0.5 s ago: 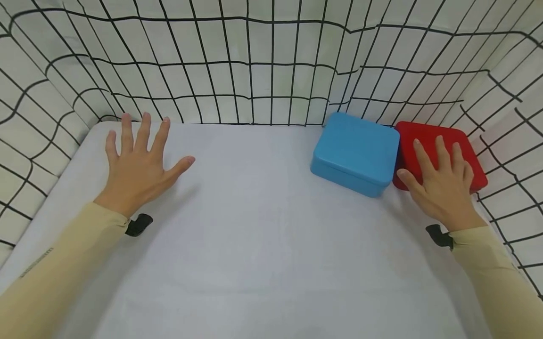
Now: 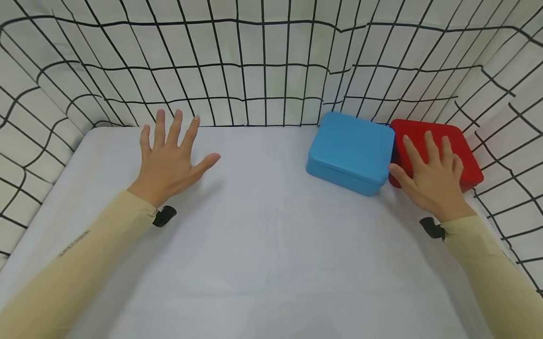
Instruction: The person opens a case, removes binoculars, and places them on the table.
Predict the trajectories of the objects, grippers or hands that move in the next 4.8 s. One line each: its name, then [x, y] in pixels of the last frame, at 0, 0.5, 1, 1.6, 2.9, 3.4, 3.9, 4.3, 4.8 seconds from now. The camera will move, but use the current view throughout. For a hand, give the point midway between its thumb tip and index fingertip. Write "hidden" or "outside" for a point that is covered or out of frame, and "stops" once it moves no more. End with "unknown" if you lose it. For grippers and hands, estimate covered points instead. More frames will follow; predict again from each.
left hand: [198, 136] [229, 132] [264, 132] [287, 131] [309, 136] [309, 137] [309, 138] [308, 139] [304, 140]

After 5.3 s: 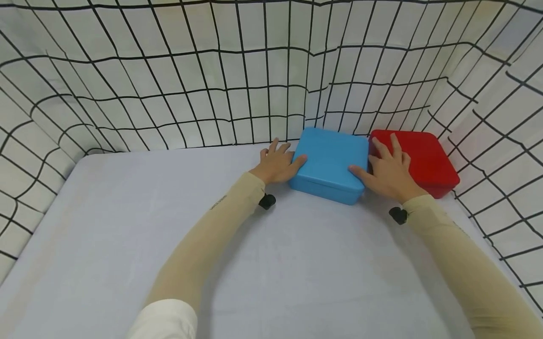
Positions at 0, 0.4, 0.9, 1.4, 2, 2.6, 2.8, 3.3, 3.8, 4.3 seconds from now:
blue case lid: [330, 160] [331, 160] [330, 160] [328, 161] [315, 165] [298, 170] [291, 171] [272, 175] [254, 177] [236, 187]
blue case base: [324, 193] [325, 193] [325, 193] [323, 194] [311, 199] [295, 205] [290, 207] [271, 212] [254, 214] [238, 226]
left hand: [289, 154] [290, 154] [293, 147] [291, 151] [277, 157] [256, 167] [248, 170] [228, 176] [210, 181] [191, 195]
right hand: [349, 162] [350, 163] [351, 162] [348, 163] [335, 163] [316, 166] [309, 167] [290, 169] [273, 172] [258, 181]

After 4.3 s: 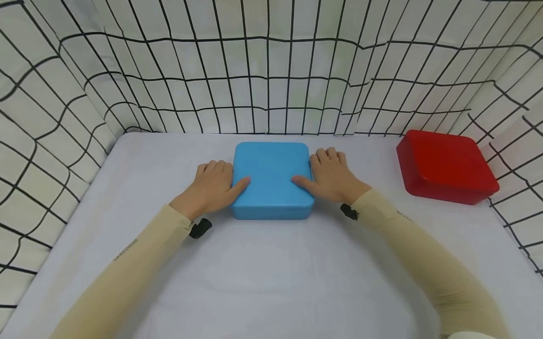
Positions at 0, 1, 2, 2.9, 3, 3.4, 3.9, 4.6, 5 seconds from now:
blue case lid: [271, 176] [262, 199] [261, 208] [256, 214] stops
blue case base: [271, 214] [261, 240] [260, 251] [255, 259] stops
left hand: [229, 180] [214, 207] [211, 216] [208, 220] [208, 219] [205, 205] [206, 194] stops
right hand: [293, 172] [287, 195] [286, 204] [283, 210] [283, 209] [285, 200] [287, 187] [289, 190] [289, 191]

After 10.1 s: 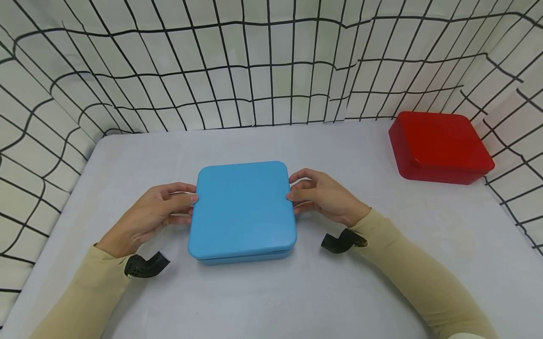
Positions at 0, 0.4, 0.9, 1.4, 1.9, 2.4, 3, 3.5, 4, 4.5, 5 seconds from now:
blue case lid: [243, 208] [244, 207] [244, 207] [245, 203] [243, 196] [241, 183] [241, 173] [242, 168] [240, 160] [240, 155] [240, 150]
left hand: [188, 194] [188, 194] [189, 194] [188, 187] [183, 180] [181, 166] [181, 157] [183, 151] [184, 146] [185, 142] [186, 138]
right hand: [278, 189] [279, 187] [280, 186] [280, 183] [279, 176] [279, 163] [277, 155] [276, 150] [275, 144] [273, 139] [272, 134]

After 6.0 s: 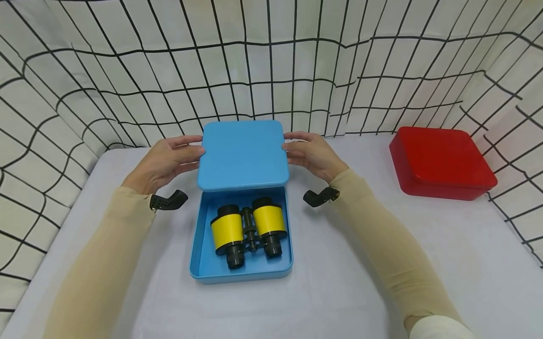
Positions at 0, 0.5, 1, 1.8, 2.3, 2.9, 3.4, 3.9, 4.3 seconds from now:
blue case lid: [243, 154] [244, 150] [243, 150] [245, 152] [244, 155] [245, 159] [245, 162] stops
left hand: [194, 144] [197, 140] [197, 139] [201, 142] [201, 147] [202, 150] [204, 153] [204, 157] [204, 159]
right hand: [273, 141] [274, 138] [272, 137] [272, 141] [270, 145] [269, 149] [268, 151] [268, 155] [269, 157]

